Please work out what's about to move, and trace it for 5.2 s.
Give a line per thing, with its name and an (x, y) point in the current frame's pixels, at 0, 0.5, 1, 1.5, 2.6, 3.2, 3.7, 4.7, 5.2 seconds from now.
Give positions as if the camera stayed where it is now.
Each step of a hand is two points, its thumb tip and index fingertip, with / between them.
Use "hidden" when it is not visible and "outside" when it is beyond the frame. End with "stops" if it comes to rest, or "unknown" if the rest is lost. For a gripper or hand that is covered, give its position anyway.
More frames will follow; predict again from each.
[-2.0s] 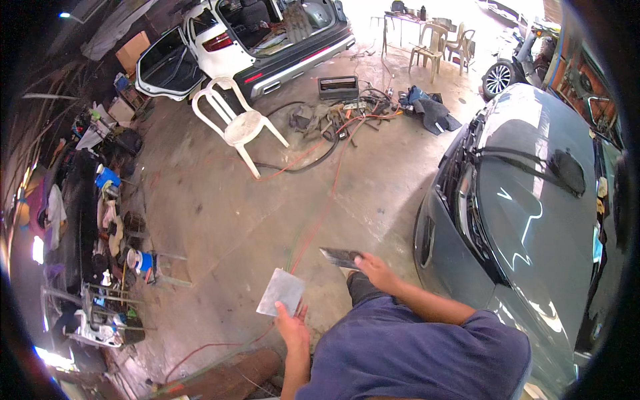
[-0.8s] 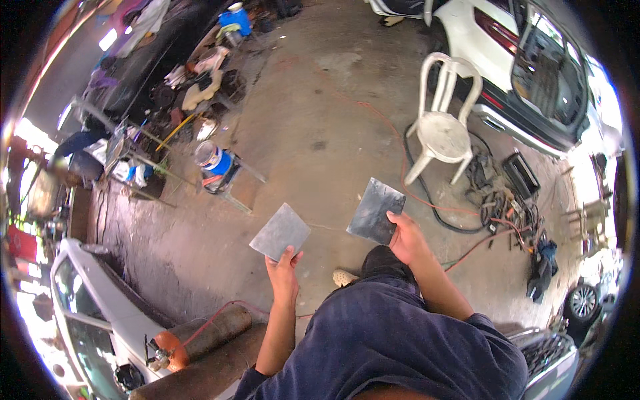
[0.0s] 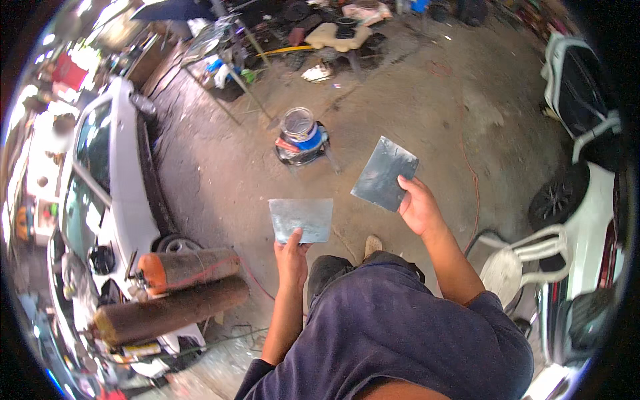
dark metal mixing plate: (385, 174) (268, 162) (215, 169) (196, 170) (192, 186) (197, 159) (233, 127) (315, 132) (328, 124)
light grey putty spreader: (301, 220) (291, 193) (229, 172) (223, 168) (258, 125) (290, 78) (317, 73) (297, 103) (275, 122)
left hand: (298, 230)/(293, 220) (249, 191)/(270, 178) (216, 179)/(236, 175) (203, 177)/(220, 171) (198, 187)/(202, 186) (190, 172)/(189, 171) (224, 132)/(225, 130) (304, 130)/(302, 137) (323, 126)/(324, 130)
right hand: (403, 178)/(394, 172) (275, 162)/(272, 165) (226, 153)/(231, 156) (215, 152)/(224, 157) (262, 123)/(261, 123) (299, 80)/(298, 76) (321, 67)/(325, 69) (299, 98)/(301, 102) (276, 117)/(277, 119)

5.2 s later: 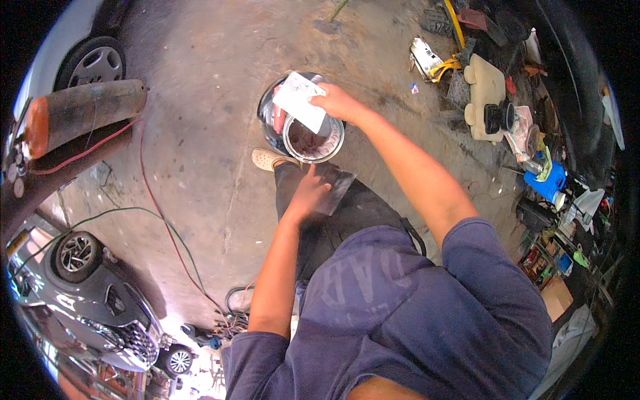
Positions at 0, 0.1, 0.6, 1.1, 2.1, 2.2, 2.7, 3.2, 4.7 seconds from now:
dark metal mixing plate: (333, 190) (328, 192) (314, 188) (312, 186) (307, 192) (300, 190) (329, 128) (311, 141) (215, 381)
light grey putty spreader: (301, 101) (305, 108) hidden hidden (323, 142) (333, 143) (390, 160) (359, 202) (236, 379)
left hand: (326, 188)/(324, 182) (322, 193)/(319, 186) (305, 194)/(307, 186) (306, 190)/(304, 190) (300, 197)/(296, 191) (284, 191)/(280, 188) (316, 120)/(319, 118) (287, 140)/(296, 120) (212, 387)/(207, 374)
right hand: (311, 103)/(310, 97) (314, 109)/(315, 100) (310, 130)/(309, 124) (304, 129)/(306, 127) (331, 138)/(331, 132) (342, 139)/(341, 133) (409, 156)/(404, 140) (401, 215)/(383, 180) (264, 375)/(235, 383)

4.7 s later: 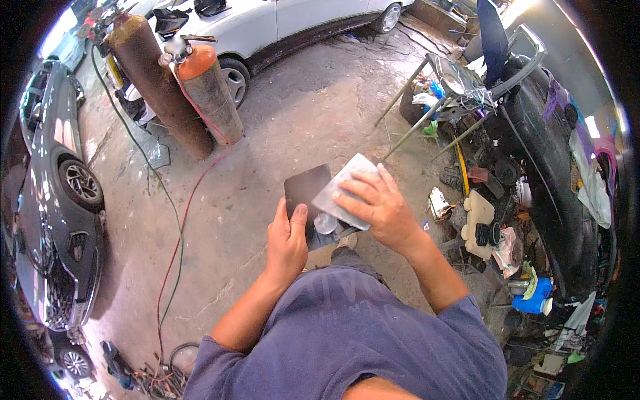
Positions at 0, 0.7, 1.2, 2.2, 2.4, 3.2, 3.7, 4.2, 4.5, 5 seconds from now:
dark metal mixing plate: (310, 202) (289, 202) (296, 216) (313, 220) (325, 220) (304, 211) (286, 222) (297, 214) (268, 193) (264, 198)
light grey putty spreader: (347, 191) (338, 243) (346, 222) (371, 237) (379, 211) (344, 256) (355, 214) (296, 173) (265, 165) (256, 181)
red hardener tube: (348, 185) (348, 185) (348, 185) (348, 185) (348, 185) (348, 185) (348, 185) (348, 185) (348, 185) (343, 202)
left hand: (302, 205)/(305, 197) (273, 199)/(279, 190) (274, 216)/(283, 208) (299, 216)/(302, 204) (314, 218)/(318, 207) (294, 211)/(296, 200) (267, 221)/(270, 211) (283, 208)/(286, 204) (259, 186)/(259, 186) (254, 189)/(251, 197)
right hand: (357, 215)/(340, 197) (336, 275)/(327, 258) (356, 238)/(347, 220) (373, 252)/(363, 234) (383, 235)/(372, 218) (337, 285)/(331, 268) (357, 220)/(354, 204) (313, 170)/(290, 173) (325, 170)/(322, 173) (347, 189)/(353, 191)

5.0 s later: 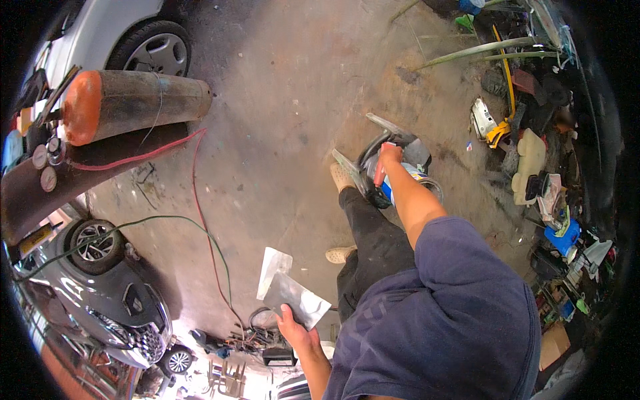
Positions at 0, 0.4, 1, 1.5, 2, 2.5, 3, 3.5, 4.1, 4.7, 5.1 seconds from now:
dark metal mixing plate: (297, 301) (297, 296) (277, 357) (290, 384) (293, 393) outside outside outside outside (313, 399) (302, 380)
light grey putty spreader: (274, 271) (277, 263) (244, 343) (259, 381) (260, 391) outside outside outside outside (277, 399) (276, 376)
red hardener tube: (382, 166) (374, 160) (330, 346) outside outside outside outside outside outside outside outside
left hand: (283, 306)/(280, 296) (284, 301)/(283, 290) (267, 364)/(262, 351) (281, 389)/(280, 379) (285, 397)/(285, 387) outside/(293, 399) outside outside outside outside/(300, 390) (292, 385)/(292, 372)
right hand: (385, 149)/(393, 148) (372, 152)/(382, 144) (324, 323)/(317, 314) outside/(322, 391) outside/(324, 391) outside outside outside outside outside/(329, 397) outside

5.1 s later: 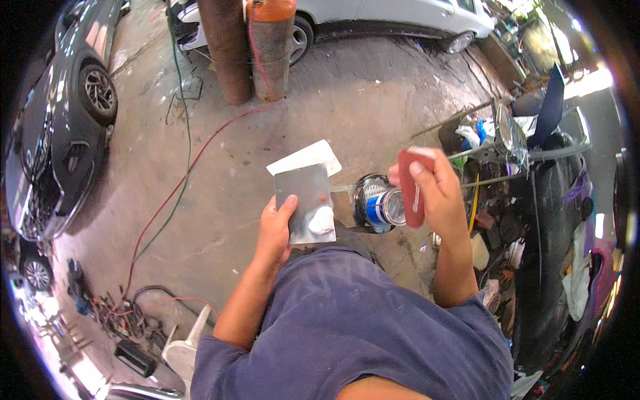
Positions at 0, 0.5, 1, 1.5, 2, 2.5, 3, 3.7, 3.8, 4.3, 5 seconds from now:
dark metal mixing plate: (304, 204) (318, 184) (317, 173) (335, 148) (245, 138) (117, 177) (85, 195) (87, 182) (88, 178) (82, 178) (82, 191)
light grey putty spreader: (305, 160) (317, 150) (308, 150) (320, 122) (266, 79) (126, 148) (115, 187) (105, 147) (100, 132) (107, 165) (99, 157)
red hardener tube: (413, 187) (407, 143) (374, 185) (382, 156) hidden hidden hidden hidden hidden hidden hidden
left hand: (295, 196)/(301, 189) (310, 175)/(307, 173) (311, 164)/(303, 167) (331, 143)/(326, 145) (230, 141)/(234, 134) (114, 185)/(115, 177) (84, 203)/(87, 199) (84, 185)/(84, 181) (85, 182)/(84, 179) (78, 182)/(80, 178) (80, 197)/(79, 191)
right hand: (417, 166)/(407, 154) (410, 138)/(409, 135) (374, 185)/(376, 184) (363, 152)/(352, 157) (281, 74)/(267, 75) (145, 151)/(124, 161) (134, 189)/(111, 201) (124, 145)/(102, 162) (119, 146)/(99, 163) (122, 175)/(105, 188) (118, 155)/(95, 172)

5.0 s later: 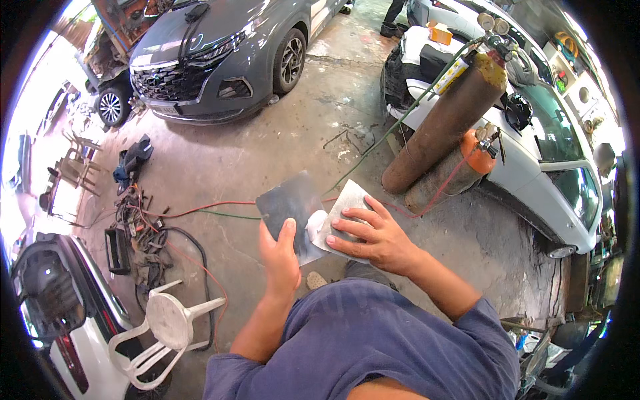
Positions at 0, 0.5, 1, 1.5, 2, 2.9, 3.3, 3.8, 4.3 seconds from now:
dark metal mixing plate: (293, 216) (298, 205) (292, 213) (289, 212) (291, 206) (291, 222) (289, 209) (307, 225) (296, 218)
light grey putty spreader: (347, 220) (340, 223) (333, 220) (340, 215) (345, 246) (346, 226) (338, 242) (359, 207) (354, 218)
right hand: (365, 240)/(338, 234) (349, 251)/(329, 246) (347, 241)/(324, 227) (358, 238)/(332, 233) (355, 267)/(335, 265) (362, 248)/(334, 245) (346, 268)/(326, 265) (366, 228)/(345, 216) (367, 240)/(342, 234)

